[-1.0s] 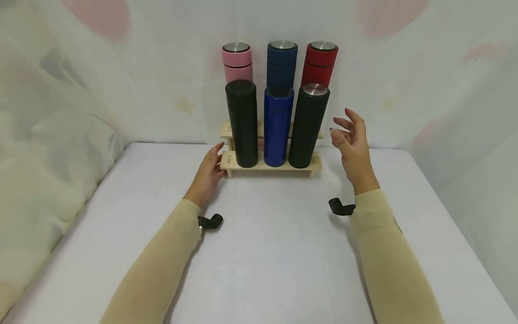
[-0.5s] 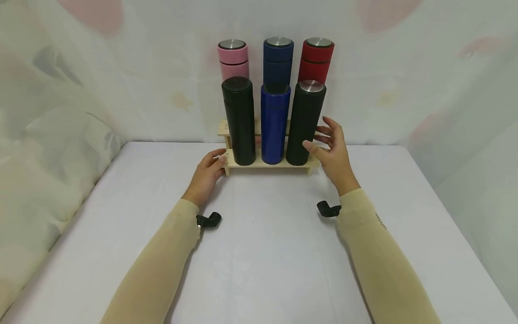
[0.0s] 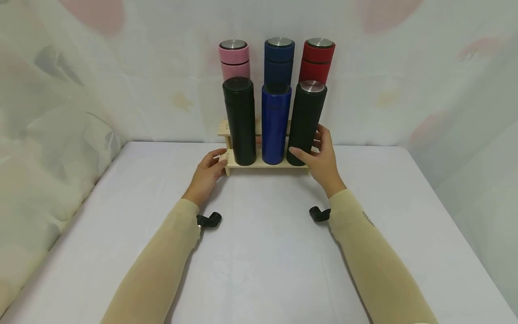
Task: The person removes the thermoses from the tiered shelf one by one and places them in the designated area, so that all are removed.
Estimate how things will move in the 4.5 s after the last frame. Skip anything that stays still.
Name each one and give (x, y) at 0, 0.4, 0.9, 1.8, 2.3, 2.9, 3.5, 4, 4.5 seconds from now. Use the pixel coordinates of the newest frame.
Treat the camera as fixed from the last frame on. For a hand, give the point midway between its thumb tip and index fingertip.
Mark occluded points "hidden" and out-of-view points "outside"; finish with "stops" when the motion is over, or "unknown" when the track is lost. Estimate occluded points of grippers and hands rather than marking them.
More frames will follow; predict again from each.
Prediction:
black thermos with silver top: (305, 123) (305, 124) (309, 126) (351, 118) (349, 129) (349, 133) (351, 132) stops
right hand: (298, 134) (299, 135) (302, 135) (340, 126) (341, 136) (340, 140) (341, 139) (351, 129) (366, 115)

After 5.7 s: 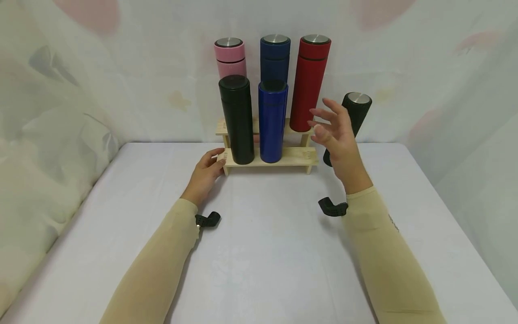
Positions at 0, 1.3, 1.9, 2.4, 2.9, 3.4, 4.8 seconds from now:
glossy royal blue thermos: (272, 122) (272, 123) (275, 125) (287, 125) (310, 121) (340, 108) (399, 100)
right hand: (314, 111) (268, 123) (269, 126) (282, 127) (303, 124) (331, 113) (388, 105)

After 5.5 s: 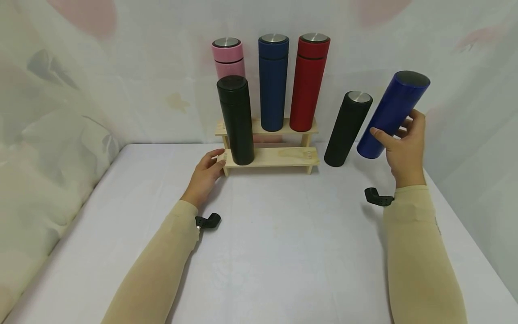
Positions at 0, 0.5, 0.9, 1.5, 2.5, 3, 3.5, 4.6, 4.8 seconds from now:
glossy royal blue thermos: (392, 114) (380, 126) (379, 132) stops
right hand: (386, 115) (376, 126) (376, 131) (375, 131) (399, 113) (413, 101) (398, 93) (327, 112) (310, 118)

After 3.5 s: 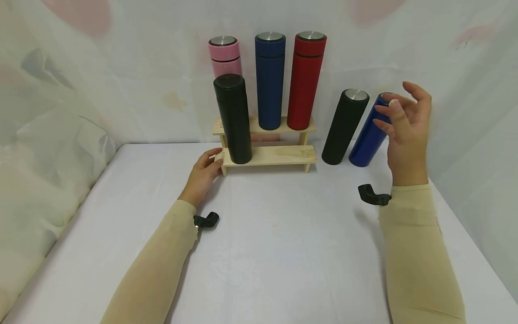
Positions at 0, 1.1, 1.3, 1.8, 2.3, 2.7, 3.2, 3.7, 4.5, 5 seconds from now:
all-black thermos: (235, 119) (235, 119) (235, 119) (235, 119) (235, 119) (235, 119) (233, 118) (236, 119) (249, 127) (279, 129)
right hand: (395, 91) (324, 110) (307, 116) (271, 128) (248, 127) (238, 123) (231, 122) (233, 123) (245, 133) (273, 137)

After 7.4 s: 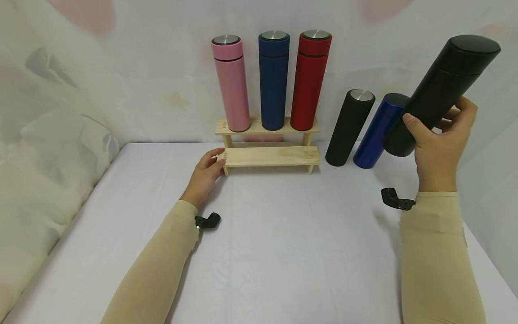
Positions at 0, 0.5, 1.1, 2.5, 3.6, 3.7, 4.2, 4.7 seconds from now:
all-black thermos: (437, 95) (438, 109) (424, 126) (417, 132) stops
right hand: (422, 104) (426, 115) (417, 129) (410, 133) (469, 94) (463, 89) (407, 91) (341, 107)

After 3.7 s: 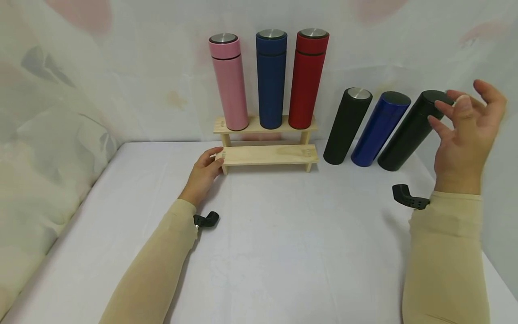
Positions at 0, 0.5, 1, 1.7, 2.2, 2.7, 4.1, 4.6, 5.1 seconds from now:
red thermos: (307, 78) (307, 78) (307, 78) (307, 78) (307, 78) (307, 78) (313, 105) (330, 125) (351, 133)
right hand: (459, 87) (403, 90) (338, 105) (310, 84) (305, 82) (303, 81) (307, 107) (324, 129) (345, 136)

